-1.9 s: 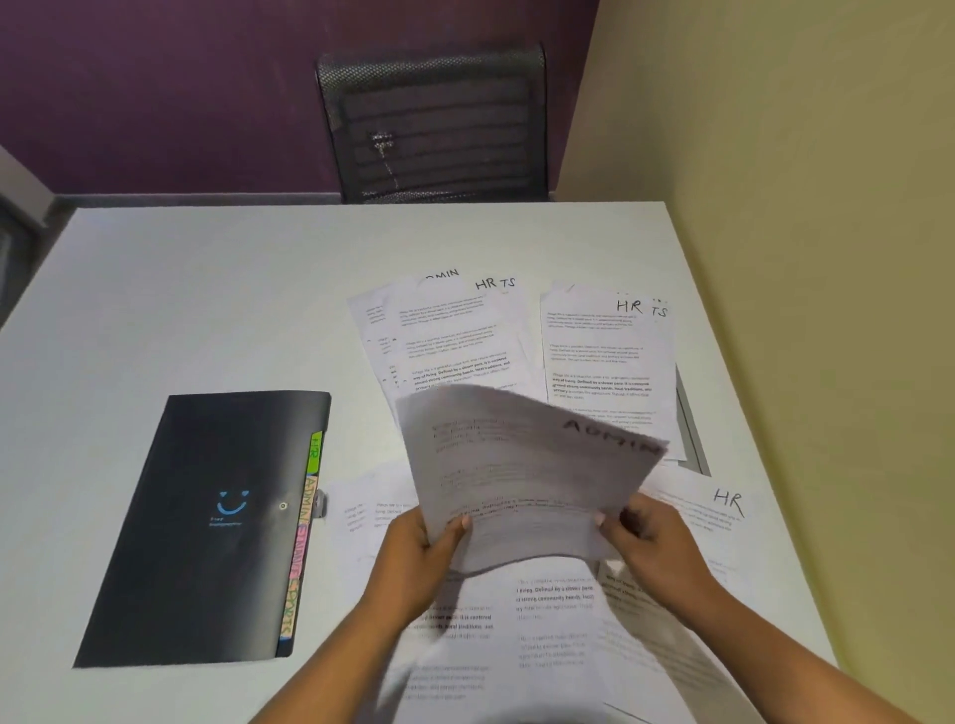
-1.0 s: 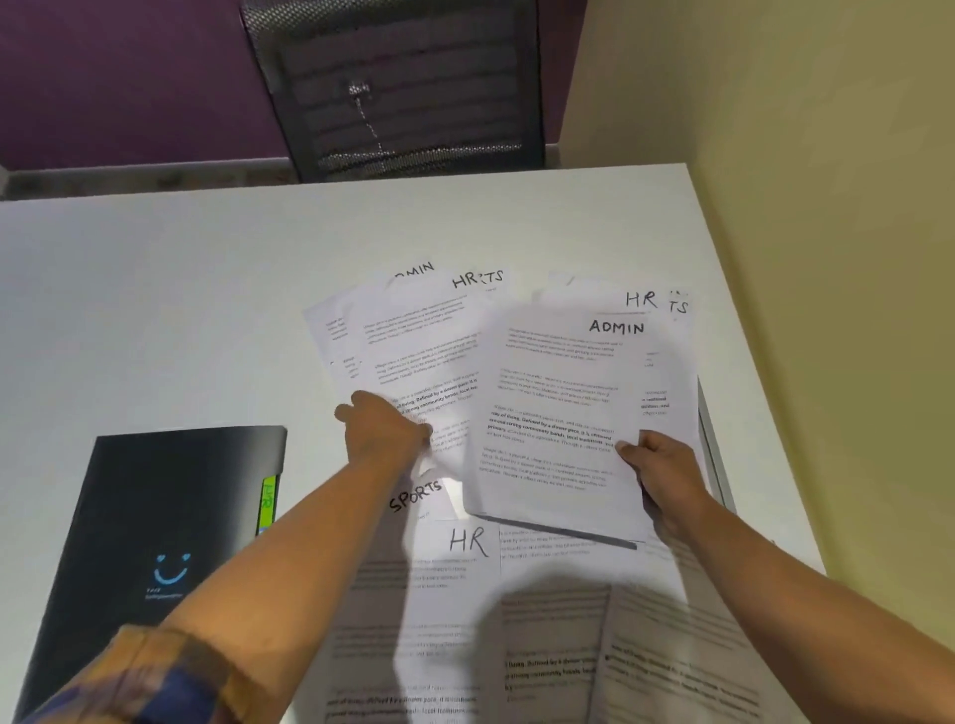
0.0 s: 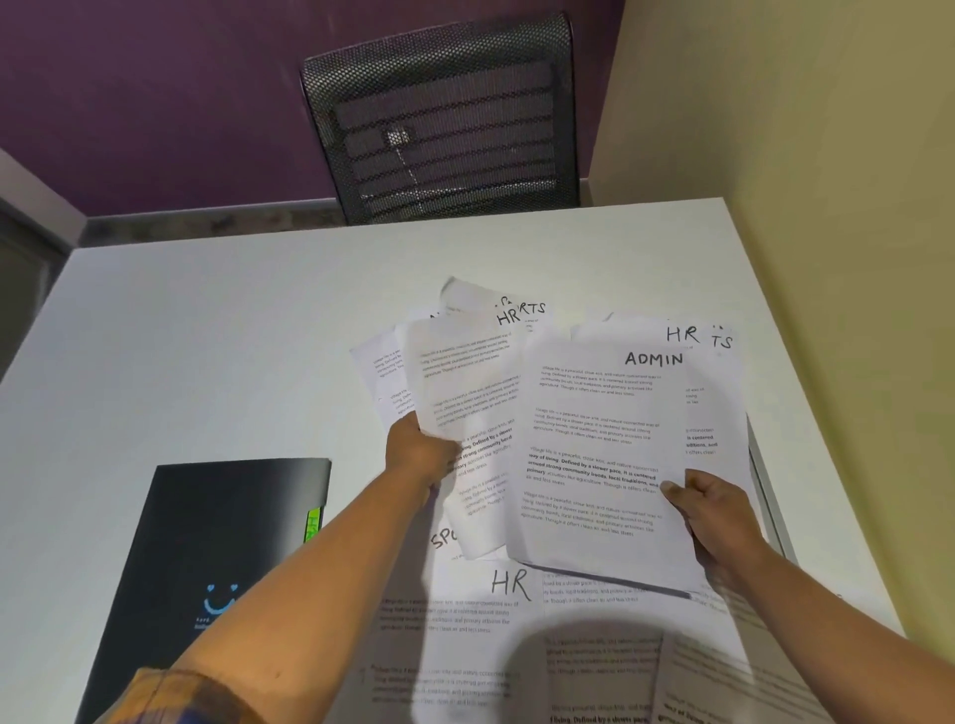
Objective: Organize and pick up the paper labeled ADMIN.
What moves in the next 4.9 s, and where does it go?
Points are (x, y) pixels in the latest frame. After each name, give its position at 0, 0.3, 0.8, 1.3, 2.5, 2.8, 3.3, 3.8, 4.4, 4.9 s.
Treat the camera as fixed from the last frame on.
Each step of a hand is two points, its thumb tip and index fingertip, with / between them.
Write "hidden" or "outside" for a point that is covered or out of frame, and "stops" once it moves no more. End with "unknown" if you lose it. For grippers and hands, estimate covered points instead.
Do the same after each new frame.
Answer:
stack of ADMIN papers: (603, 460) (601, 459) (601, 462) (600, 459) (598, 461) (596, 479) (601, 565) outside outside (623, 633)
paper labeled ADMIN: (397, 373) (414, 371) (399, 374) (403, 369) (297, 336) (323, 599) outside outside hidden hidden
left hand: (457, 451)/(454, 426) (435, 453)/(433, 437) (433, 449)/(420, 439) (445, 418)/(395, 414) (254, 319)/(260, 316) (279, 500)/(295, 465) (427, 717)/(423, 679) outside outside (534, 679)/(543, 651)
right hand: (664, 488)/(656, 483) (664, 489)/(656, 486) (661, 488)/(654, 483) (658, 485)/(653, 480) (667, 489)/(662, 481) (680, 512)/(667, 496) (666, 713)/(660, 673) outside outside (733, 560)/(717, 532)

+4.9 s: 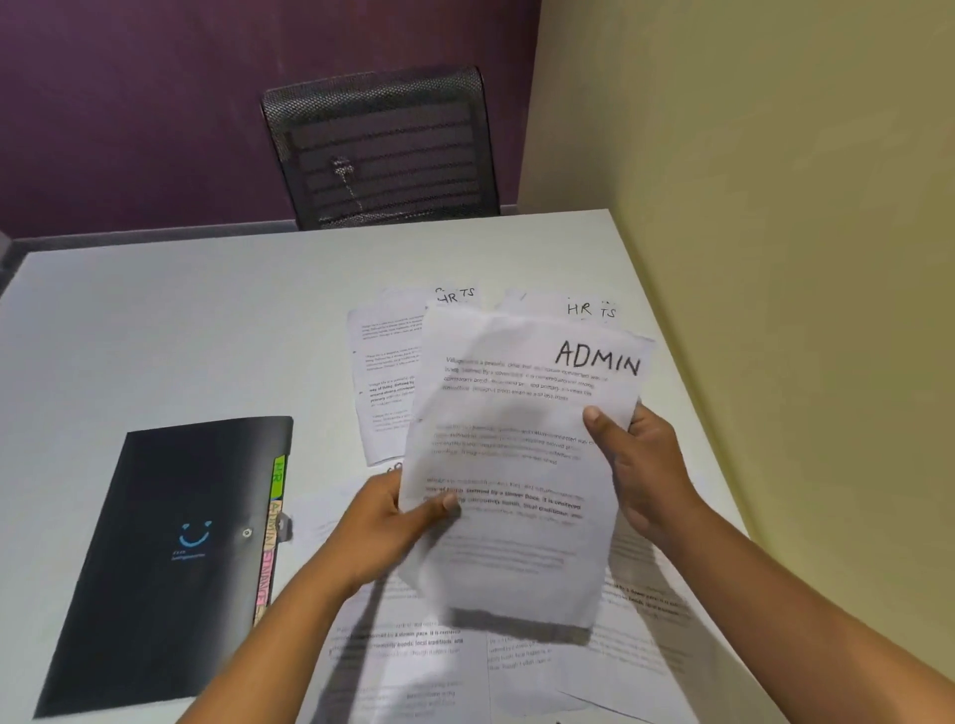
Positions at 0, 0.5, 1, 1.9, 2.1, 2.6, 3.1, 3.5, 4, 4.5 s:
stack of ADMIN papers: (516, 466) (451, 410) (434, 420) (434, 419) (436, 428) (459, 456) (507, 474) (515, 485) (532, 458) (527, 545)
paper labeled ADMIN: hidden hidden hidden (622, 340) (641, 355) (707, 320) (553, 555) (549, 558) (549, 509) hidden
left hand: (455, 495)/(463, 484) (398, 427)/(406, 420) (387, 437)/(392, 429) (379, 440)/(383, 432) (379, 448)/(383, 438) (396, 477)/(400, 465) (461, 531)/(457, 493) (447, 519)/(451, 485) (465, 515)/(460, 477) (480, 518)/(471, 492)
right hand: (584, 412)/(577, 401) (599, 384)/(614, 404) (594, 411)/(599, 406) (630, 344)/(642, 357) (679, 337)/(676, 323) (809, 347)/(820, 340) (620, 533)/(608, 515) (615, 539)/(598, 512) (594, 515)/(599, 495) (568, 516)/(577, 493)

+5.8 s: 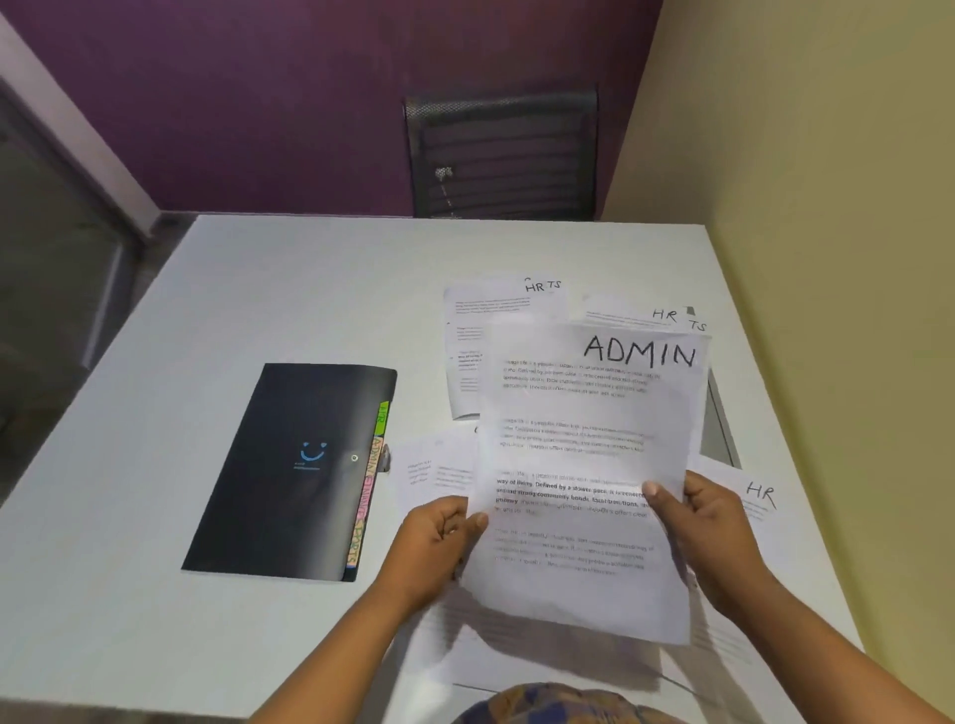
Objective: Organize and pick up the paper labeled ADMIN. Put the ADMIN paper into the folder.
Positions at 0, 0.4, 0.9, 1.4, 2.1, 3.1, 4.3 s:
stack of ADMIN papers: (585, 478) (516, 493) (498, 512) (487, 503) (412, 442) (355, 444) hidden
black smiley folder: (298, 466) (298, 466) (298, 466) (277, 457) (301, 462) (303, 460) (333, 466)
left hand: (485, 515)/(469, 545) (431, 537)/(430, 544) (352, 542)/(286, 501) (291, 546)/(288, 509) (316, 518)/(315, 472) (321, 503)/(315, 461) (384, 523)/(387, 482)
right hand: (645, 483)/(637, 474) (581, 521)/(571, 512) (556, 551)/(548, 540) (536, 545)/(529, 532) (461, 453)/(447, 452) (380, 453)/(378, 448) (502, 547)/(503, 542)

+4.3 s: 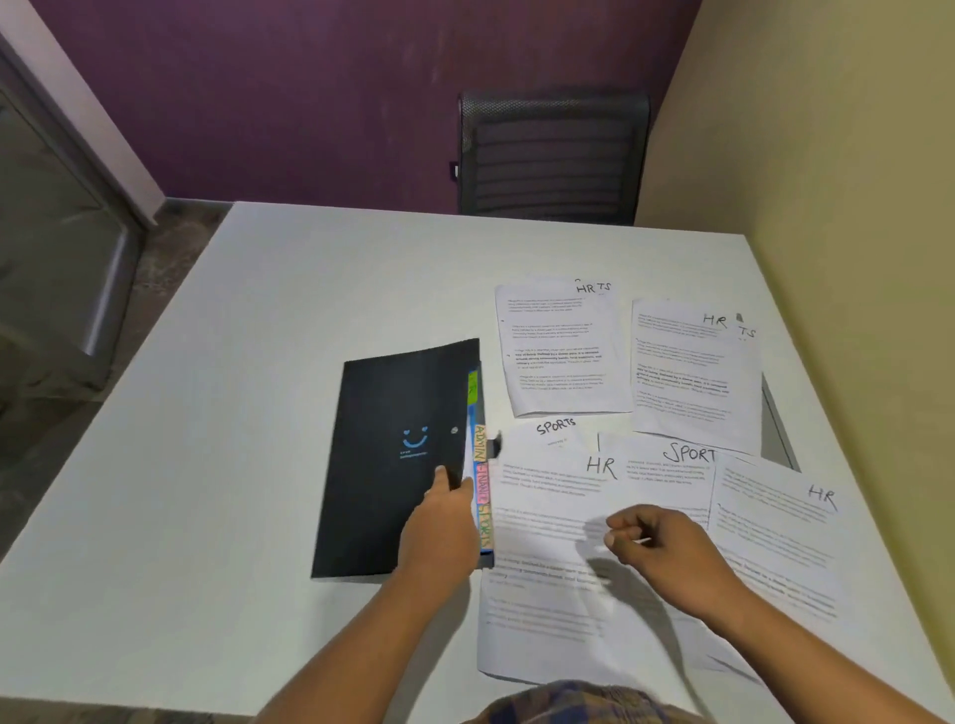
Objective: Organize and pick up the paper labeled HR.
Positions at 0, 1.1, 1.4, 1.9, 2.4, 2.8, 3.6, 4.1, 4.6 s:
paper labeled HR: (555, 560) (718, 565) (798, 587) (857, 513) (854, 491) (912, 429) (859, 402) (745, 322) (690, 298)
paper labeled HR: (773, 560) (783, 578) (805, 576) (796, 541) (666, 465) (672, 395) hidden hidden hidden
left hand: (474, 518)/(471, 477) (549, 596)/(544, 612) (576, 602)/(569, 620) (586, 554)/(602, 545) (618, 476)/(646, 499) (657, 465)/(674, 444) (647, 426)/(654, 415) (582, 420)/(591, 414) (554, 412)/(566, 399)
right hand: (607, 543)/(608, 538) (831, 588)/(870, 589) (875, 579)/(858, 580) (868, 544)/(857, 533) (735, 516)/(718, 501) (760, 486)/(757, 467) (765, 424)/(760, 412) (724, 387)/(719, 390) (700, 405)/(737, 408)

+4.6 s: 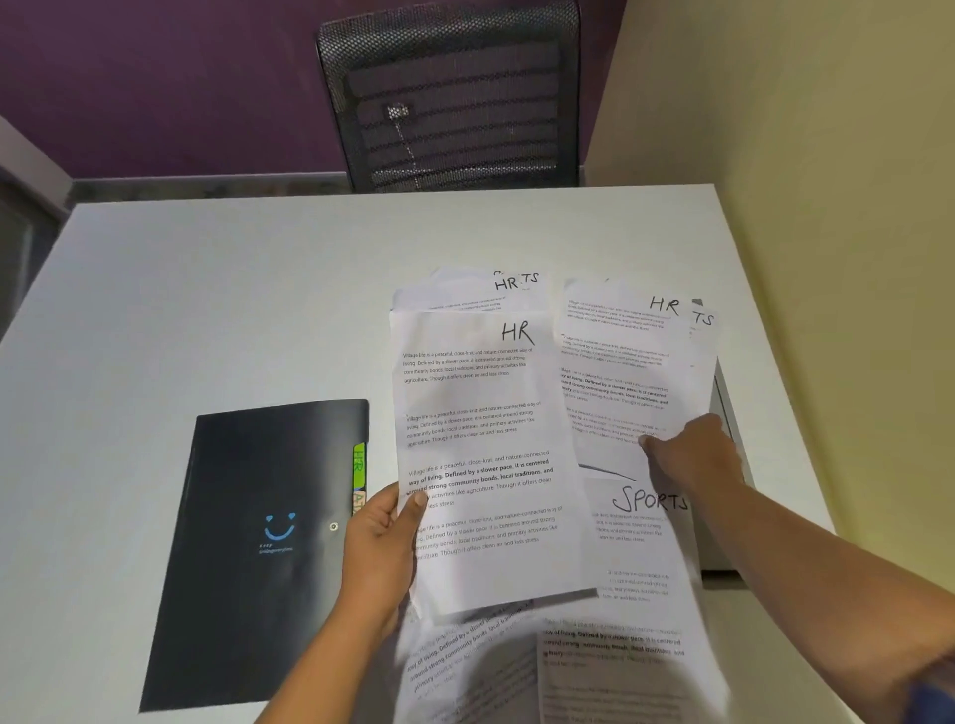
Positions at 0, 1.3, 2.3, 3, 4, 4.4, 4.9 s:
paper labeled HR: (489, 460) (475, 462) (535, 529) (562, 564) (614, 589) (605, 500) (623, 443)
paper labeled HR: (624, 373) (633, 371) (612, 650) (625, 673) hidden hidden hidden
paper labeled HR: (463, 306) (463, 306) (463, 306) (463, 306) (463, 306) (463, 306) (468, 368)
left hand: (424, 499)/(438, 480) (421, 502)/(430, 482) (507, 668)/(508, 610) (540, 693)/(539, 625) (562, 585)/(541, 592) (501, 461)/(501, 469) (452, 405)/(398, 401)
right hand: (638, 438)/(685, 436) (666, 457)/(671, 452) (678, 638)/(652, 615) (681, 699)/(672, 654) (660, 607)/(679, 592) (675, 535)/(664, 518) (676, 472)/(668, 465)

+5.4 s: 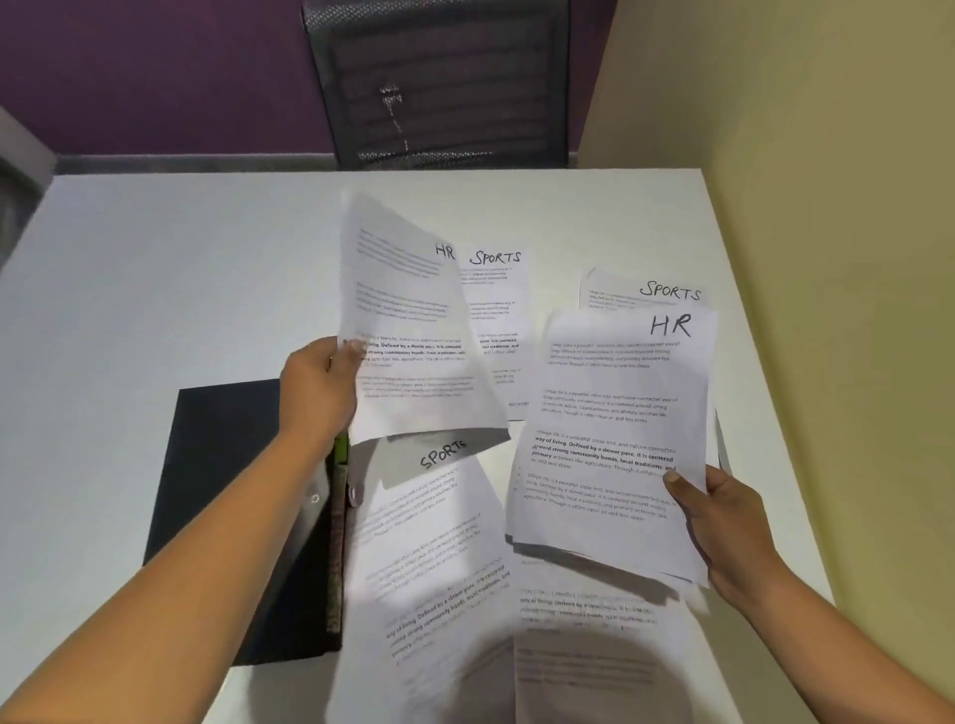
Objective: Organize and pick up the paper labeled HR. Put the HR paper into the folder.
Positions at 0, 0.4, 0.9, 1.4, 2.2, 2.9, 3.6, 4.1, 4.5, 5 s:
black smiley folder: (246, 515) (246, 515) (246, 515) (246, 515) (246, 515) (246, 515) (246, 515) (232, 508) (195, 534) (172, 532)
paper labeled HR: (615, 437) (641, 461) (604, 524) (593, 577) (620, 585) (597, 534) (566, 590) (492, 609) (297, 510) (235, 520)
paper labeled HR: (415, 328) (567, 566) outside outside hidden hidden hidden hidden hidden hidden
left hand: (356, 338)/(358, 377) (465, 515)/(459, 557) (494, 587)/(497, 555) (509, 615)/(508, 577) (544, 569)/(549, 562) (533, 576)/(504, 585) (342, 580)/(309, 572) (282, 603)/(254, 560) (174, 623)/(193, 600) (144, 619)/(161, 592)
right hand: (665, 475)/(658, 463) (647, 513)/(639, 504) (665, 606)/(637, 569) (677, 609)/(660, 576) (680, 583)/(695, 551) (640, 565)/(637, 544) (634, 614)/(611, 613) (558, 660)/(547, 629) (368, 548)/(363, 533) (292, 544)/(296, 556)

